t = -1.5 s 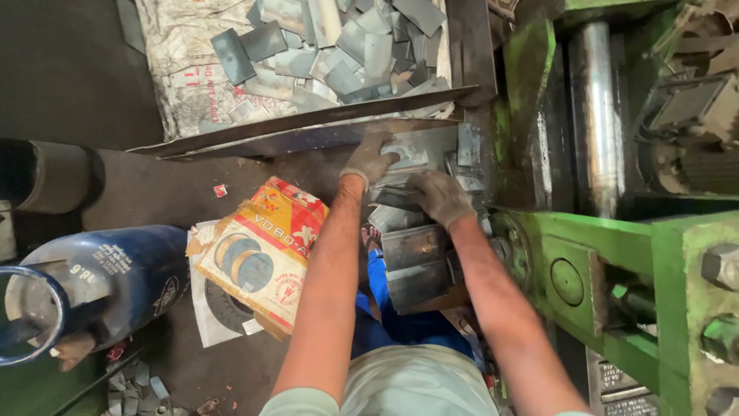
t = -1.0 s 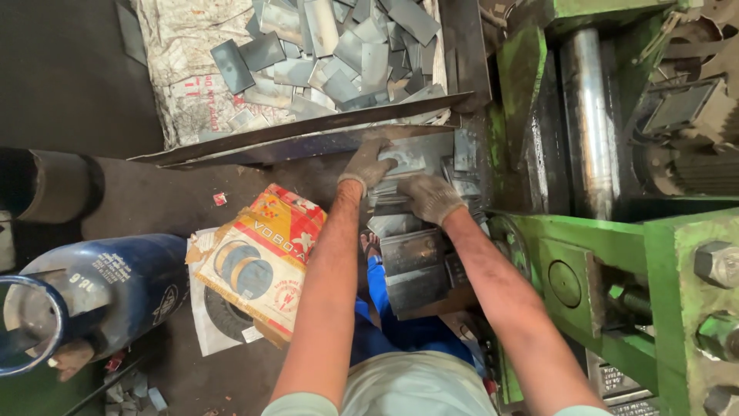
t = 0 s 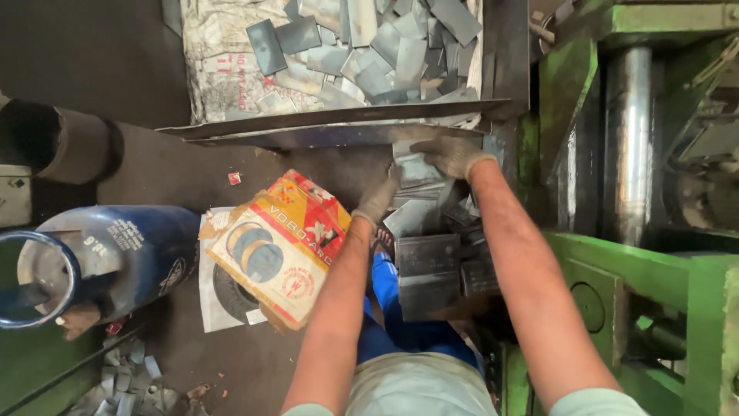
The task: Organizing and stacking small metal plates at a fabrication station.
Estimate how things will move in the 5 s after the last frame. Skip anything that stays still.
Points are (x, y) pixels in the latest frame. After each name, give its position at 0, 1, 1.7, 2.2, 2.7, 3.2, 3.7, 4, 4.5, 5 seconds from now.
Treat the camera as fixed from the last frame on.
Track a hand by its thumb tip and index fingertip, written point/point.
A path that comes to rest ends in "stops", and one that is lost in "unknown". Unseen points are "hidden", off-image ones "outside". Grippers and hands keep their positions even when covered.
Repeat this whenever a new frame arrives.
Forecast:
stack of grey metal plates: (418, 173) (414, 164) (407, 162) (406, 162) (398, 166) (404, 168) (395, 164) (386, 165) (339, 215) outside
left hand: (399, 168)/(389, 159) (420, 156)/(391, 144) (368, 204)/(373, 203) (382, 175)/(364, 166) (389, 176)/(379, 183) (420, 173)/(396, 167) (407, 164)/(382, 164) (390, 164)/(387, 155) (330, 215)/(343, 197) outside
right hand: (427, 161)/(414, 149) (409, 177)/(426, 129) (411, 188)/(429, 128) (410, 185)/(427, 128) (387, 182)/(422, 143) (418, 158)/(425, 147) (397, 155)/(406, 150) (378, 157)/(402, 140) (318, 226)/(336, 176) outside

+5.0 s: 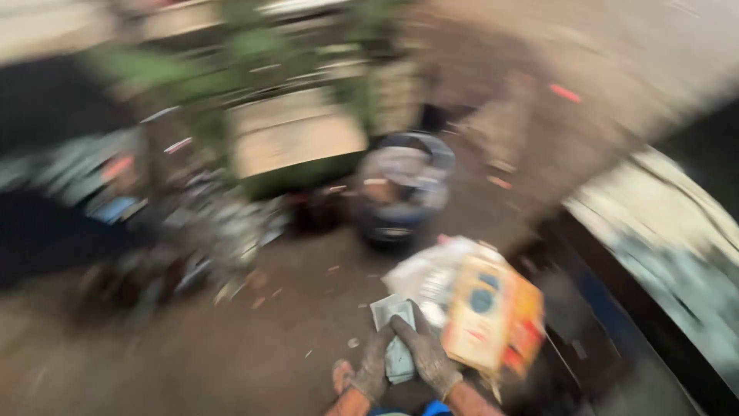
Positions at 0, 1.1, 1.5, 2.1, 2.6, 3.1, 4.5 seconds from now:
stack of grey metal plates: (396, 335) outside outside outside outside outside outside
left hand: (392, 327)/(392, 308) outside/(1, 307) outside outside outside outside outside
right hand: (397, 320)/(408, 301) outside outside outside outside outside outside

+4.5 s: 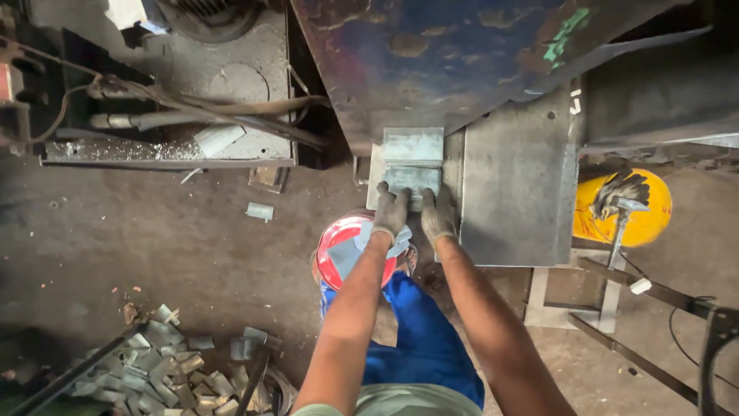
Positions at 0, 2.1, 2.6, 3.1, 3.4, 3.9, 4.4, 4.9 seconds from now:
right hand: (425, 188)/(442, 182) (10, 264)/(33, 250) outside unknown

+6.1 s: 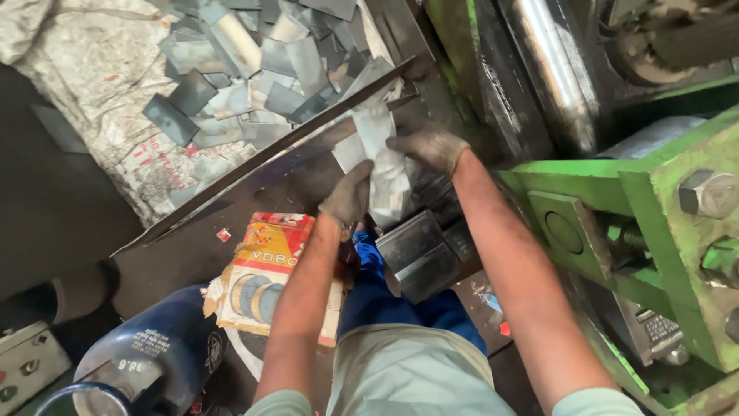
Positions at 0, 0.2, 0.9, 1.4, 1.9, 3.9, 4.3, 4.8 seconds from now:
stack of grey metal plates: (385, 162) (345, 178) (297, 271) (312, 290) (313, 283) hidden (235, 299) outside
stack of dark metal plates: (436, 192) (436, 192) (436, 192) (436, 192) (433, 187) (405, 147) (412, 140) (400, 94)
left hand: (370, 164)/(386, 157) (333, 180)/(367, 177) (327, 288)/(317, 268) (324, 295)/(324, 254) (307, 290)/(325, 258) unknown
right hand: (389, 145)/(386, 128) (353, 175)/(337, 149) (316, 322)/(290, 234) (319, 355)/(280, 286) (438, 214)/(422, 154) (394, 174)/(404, 142) (404, 169)/(403, 145) (377, 117)/(373, 103)

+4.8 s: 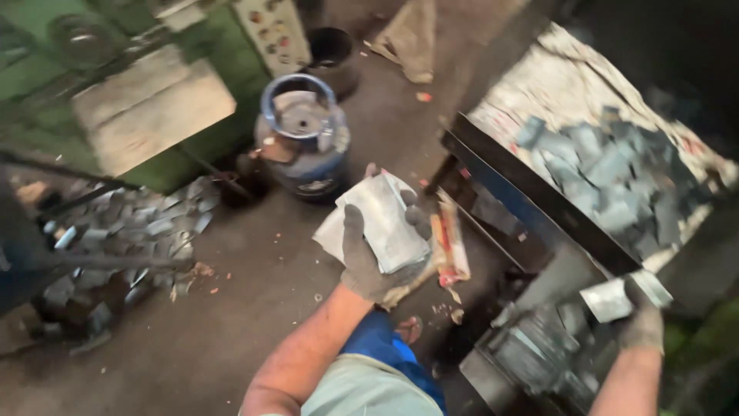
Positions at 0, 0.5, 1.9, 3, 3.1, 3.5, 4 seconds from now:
stack of grey metal plates: (385, 222) (182, 258) outside (103, 372) (98, 399) outside outside
stack of dark metal plates: (624, 296) (283, 189) outside (81, 376) (75, 404) outside outside
left hand: (345, 205)/(372, 168) (129, 249)/(183, 213) outside outside outside outside outside
right hand: (628, 280)/(626, 275) (281, 216)/(286, 182) outside (108, 338)/(131, 350) (96, 371)/(120, 385) outside (183, 414)/outside

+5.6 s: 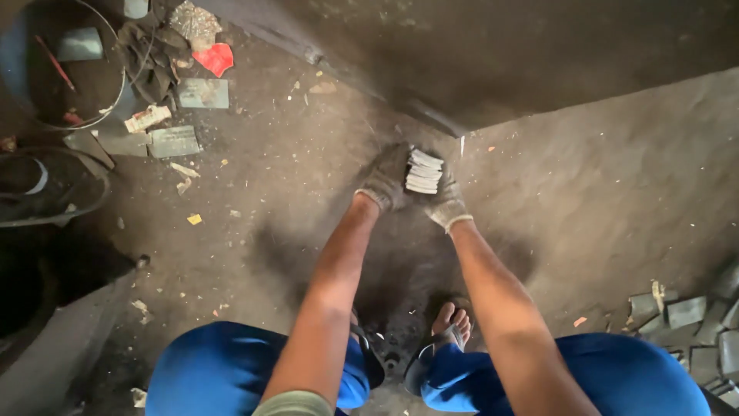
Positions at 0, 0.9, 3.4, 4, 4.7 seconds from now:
stack of grey metal plates: (424, 172) (423, 155) outside hidden hidden
stack of dark metal plates: (424, 172) (423, 155) outside hidden hidden
left hand: (421, 191)/(417, 158) (404, 162)/(398, 124) outside unknown
right hand: (432, 168)/(421, 162) (423, 152)/(397, 143) outside unknown

